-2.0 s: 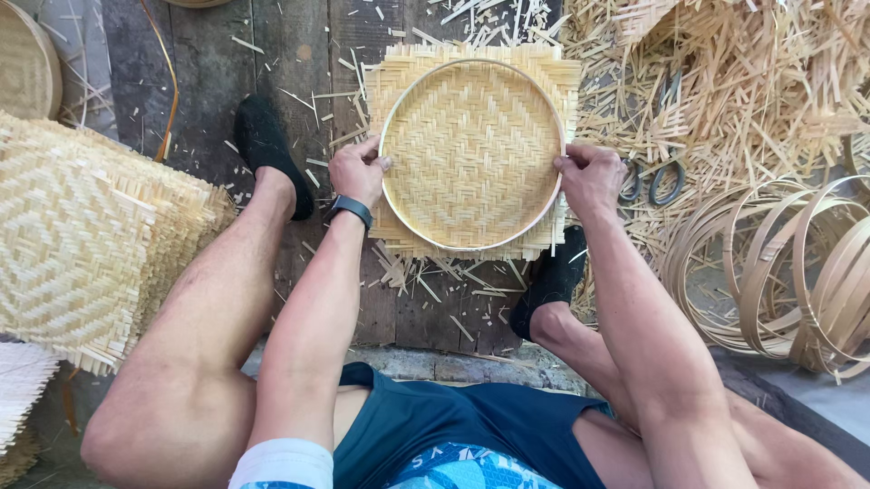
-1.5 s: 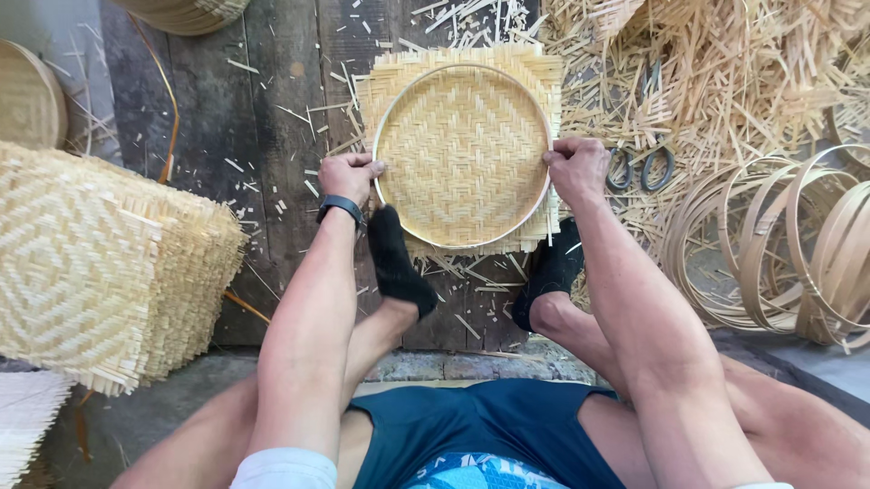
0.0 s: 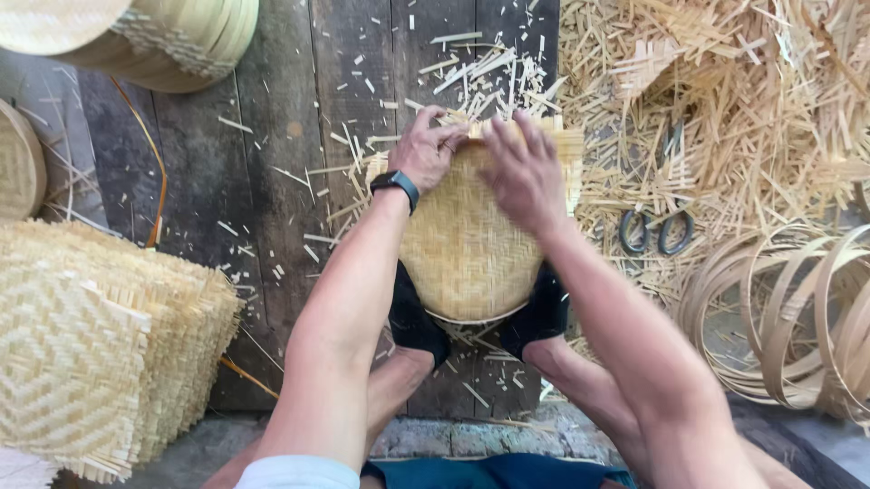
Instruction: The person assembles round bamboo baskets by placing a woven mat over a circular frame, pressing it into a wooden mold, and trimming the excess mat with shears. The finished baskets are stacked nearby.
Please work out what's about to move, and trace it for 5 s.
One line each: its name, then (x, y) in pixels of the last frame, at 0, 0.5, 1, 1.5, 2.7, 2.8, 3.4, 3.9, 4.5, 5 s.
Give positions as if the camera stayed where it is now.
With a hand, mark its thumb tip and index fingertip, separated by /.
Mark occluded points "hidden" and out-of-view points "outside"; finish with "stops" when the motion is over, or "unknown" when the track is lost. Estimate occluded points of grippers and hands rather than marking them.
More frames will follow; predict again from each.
woven bamboo mat: (472, 224) (475, 236) (477, 237) (476, 248) (471, 243) (480, 225) (489, 251) (503, 270) (495, 255) (500, 247)
bamboo hoop: (472, 228) (475, 236) (476, 238) (476, 248) (471, 243) (480, 224) (488, 252) (501, 270) (494, 255) (499, 247)
round wooden mold: hidden hidden hidden hidden hidden hidden (488, 252) (501, 270) (495, 254) (499, 245)
metal shears: (661, 204) (661, 204) (661, 204) (661, 204) (661, 204) (661, 204) (661, 204) (661, 204) (636, 235) (620, 265)
left hand: (462, 136)/(466, 127) (461, 135)/(453, 144) (452, 126)/(454, 126) (398, 176)/(405, 213) (367, 210)/(377, 209) (361, 207)/(387, 197) (444, 239)/(397, 232) (471, 274)/(444, 236) (542, 264)/(513, 212) (548, 265)/(528, 212)
right hand: (482, 173)/(491, 139) (536, 151)/(532, 187) (552, 134)/(567, 139) (414, 162)/(452, 170) (567, 219)/(540, 218) (596, 207)/(563, 213) (555, 236)/(583, 208) (522, 255)/(526, 218) (620, 270)/(626, 254) (614, 287)/(636, 277)

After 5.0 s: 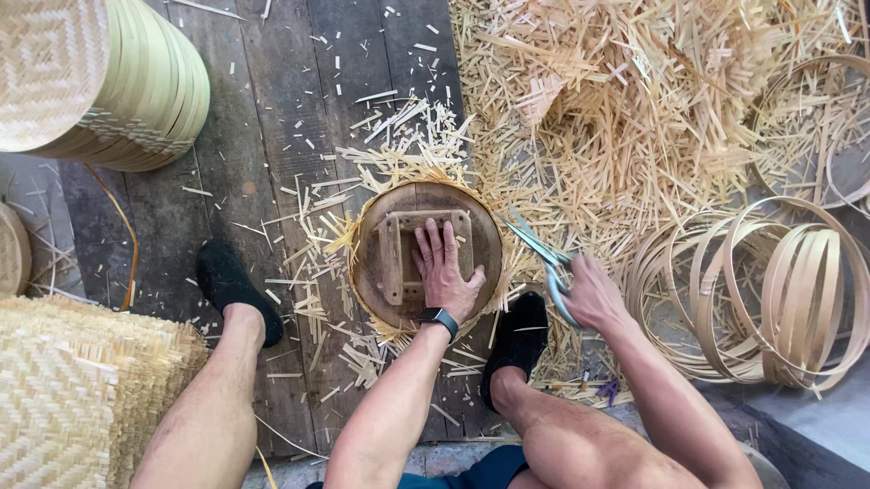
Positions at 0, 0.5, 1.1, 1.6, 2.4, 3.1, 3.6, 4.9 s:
woven bamboo mat: (427, 258) (424, 260) (423, 262) (420, 264) (420, 261) (421, 266) (410, 263) (410, 265)
bamboo hoop: (427, 258) (424, 260) (423, 262) (420, 264) (420, 261) (421, 266) (410, 263) (410, 265)
round wooden mold: (427, 257) (424, 259) (424, 259) (421, 261) (420, 261) (421, 266) (410, 263) (410, 265)
metal shears: (551, 258) (516, 228) (512, 221) (518, 225) (496, 215) (511, 229) (493, 215) (507, 222)
left hand: (480, 269)/(444, 221) (475, 283)/(450, 227) (455, 300)/(462, 240) (446, 312)/(451, 255) (470, 300)/(439, 243) (438, 330)/(447, 264) (465, 262)/(400, 230) (431, 314)/(440, 248)
right hand: (544, 279)/(569, 267) (523, 242)/(543, 229) (525, 229)/(541, 218) (533, 233)/(547, 221) (515, 227)/(524, 207) (512, 235)/(535, 215) (502, 235)/(523, 210) (515, 233)/(535, 217)

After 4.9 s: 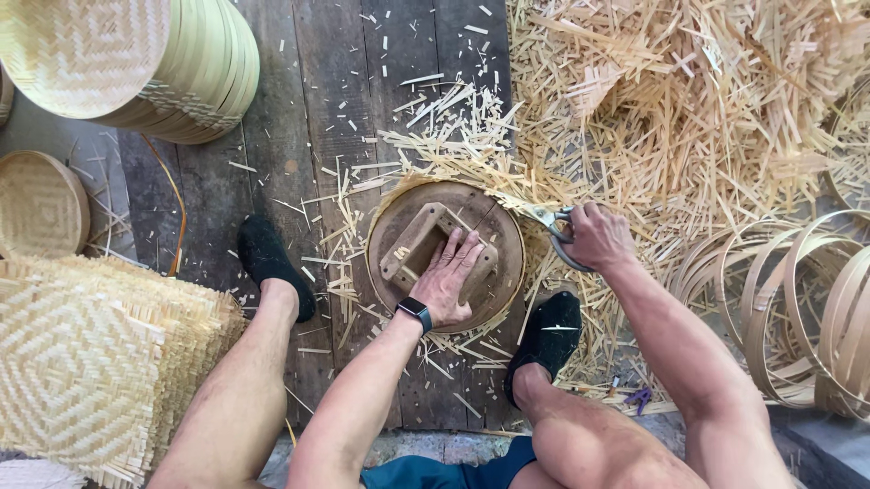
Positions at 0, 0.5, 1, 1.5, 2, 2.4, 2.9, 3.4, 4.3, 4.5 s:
metal shears: (549, 220) (529, 219) (535, 217) (523, 212) (517, 208) (536, 219) (627, 174) (643, 194) stops
left hand: (463, 306)/(478, 241) (495, 265)/(440, 230) (487, 285)/(455, 229) (477, 303)/(468, 240) (458, 320)/(472, 257) (437, 324)/(472, 269) (460, 293)/(454, 279) (483, 203)/(473, 201) (383, 232)/(378, 235) (355, 241)/(364, 256)
right hand: (556, 233)/(578, 218) (541, 235)/(567, 214) (540, 236)/(563, 223) (538, 224)/(557, 202) (532, 228)/(551, 201) (545, 242)/(565, 214) (609, 207)/(615, 199) (512, 259)/(518, 260) (523, 276)/(522, 267) (525, 257)/(532, 247)

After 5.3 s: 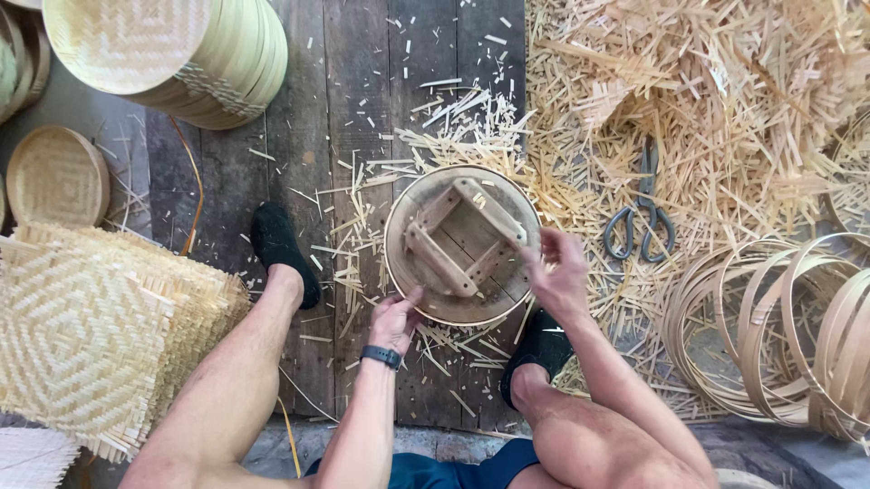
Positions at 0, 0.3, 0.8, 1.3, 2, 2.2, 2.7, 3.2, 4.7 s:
woven bamboo mat: (462, 246) (470, 202) (396, 184) (456, 234) (481, 173) (325, 30) outside outside hidden
bamboo hoop: (462, 246) (470, 202) (396, 184) (456, 234) (481, 173) (325, 30) outside outside hidden
round wooden mold: (464, 243) (486, 228) (543, 274) (464, 245) stops
woven bamboo mat: (82, 340) (82, 340) (82, 340) (82, 340) (82, 340) (82, 340) (82, 340) (82, 340) (143, 252)
left hand: (418, 286)/(413, 289) (451, 271)/(422, 238) (301, 178)/(320, 190) (372, 188)/(375, 195) (442, 260)/(457, 245) (312, 148)/(324, 136) (173, 75)/(174, 43) (177, 205)/(121, 155) (254, 284)/(140, 253)
right hand: (526, 253)/(543, 237) (509, 197)/(490, 196) (615, 277)/(567, 239) (571, 273)/(544, 276) (556, 297)/(557, 297) (556, 295)/(557, 297) (554, 296)/(559, 293) (569, 275)/(568, 285) (534, 290)/(525, 290)

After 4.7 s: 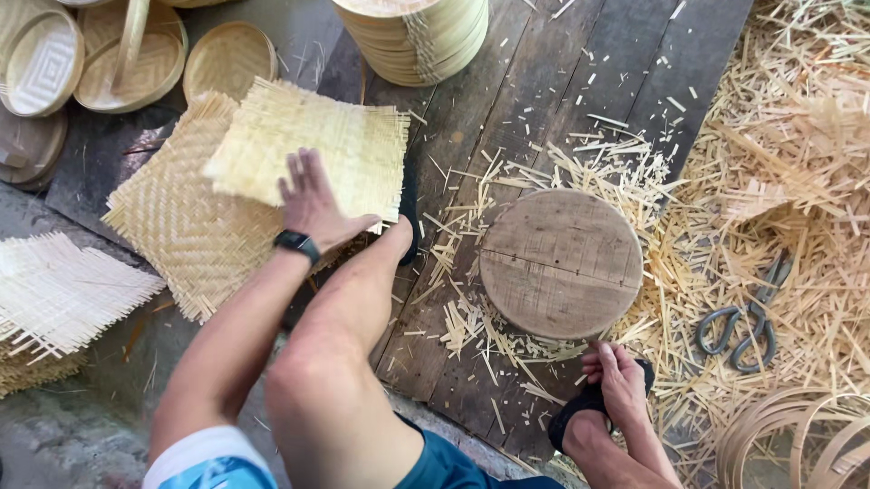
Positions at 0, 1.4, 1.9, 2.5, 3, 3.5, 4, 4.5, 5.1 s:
woven bamboo mat: (313, 149) (551, 263) (591, 286) (549, 263) (540, 251) (552, 261) stops
bamboo hoop: hidden hidden hidden hidden outside (737, 256) (613, 298) (616, 276) (605, 279)
left hand: (375, 221)/(307, 149) (484, 239)/(475, 234) (567, 321)/(565, 324) (492, 240)/(485, 229) (500, 232)/(473, 203) (597, 187)/(623, 207) (522, 203)/(514, 228) (511, 202)/(504, 226) (501, 208)/(495, 233)
right hand: (604, 347)/(590, 344) (616, 289)/(651, 286) (548, 304)/(553, 281) (558, 300)/(576, 263) outside (687, 399)/(699, 366) (772, 253)/(775, 299) (793, 269)/(775, 319) (760, 287)/(742, 325)

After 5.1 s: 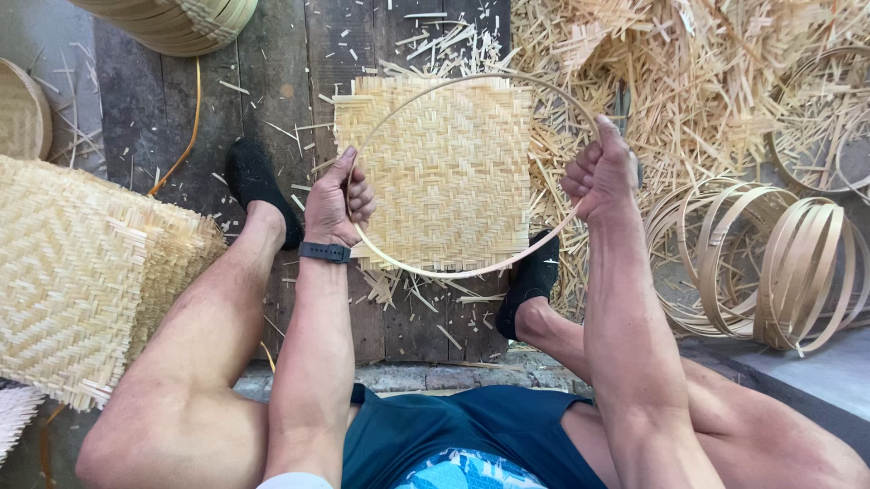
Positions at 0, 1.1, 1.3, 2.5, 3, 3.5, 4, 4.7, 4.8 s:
woven bamboo mat: (435, 174) (435, 174) (435, 174) (435, 174) (443, 187) (441, 215) (443, 214) (442, 228) (445, 227)
bamboo hoop: (474, 174) (432, 176) (433, 174) (436, 178) (438, 172) (437, 194) (441, 196) (437, 209) (440, 210)
left hand: (344, 151)/(353, 179) (351, 182)/(342, 172) (353, 185)/(343, 175) (360, 187)/(350, 181) (418, 102)/(422, 99) (427, 101)/(417, 119) (431, 112)/(427, 125) (362, 156)/(373, 196) (363, 157)/(374, 196)
right hand: (600, 115)/(600, 157) (510, 173)/(517, 160) (511, 173)/(519, 161) (514, 172)/(523, 164) (406, 259)/(399, 220) (449, 99)/(449, 102) (494, 117)/(494, 142) (372, 131)/(401, 138) (374, 131)/(401, 134)

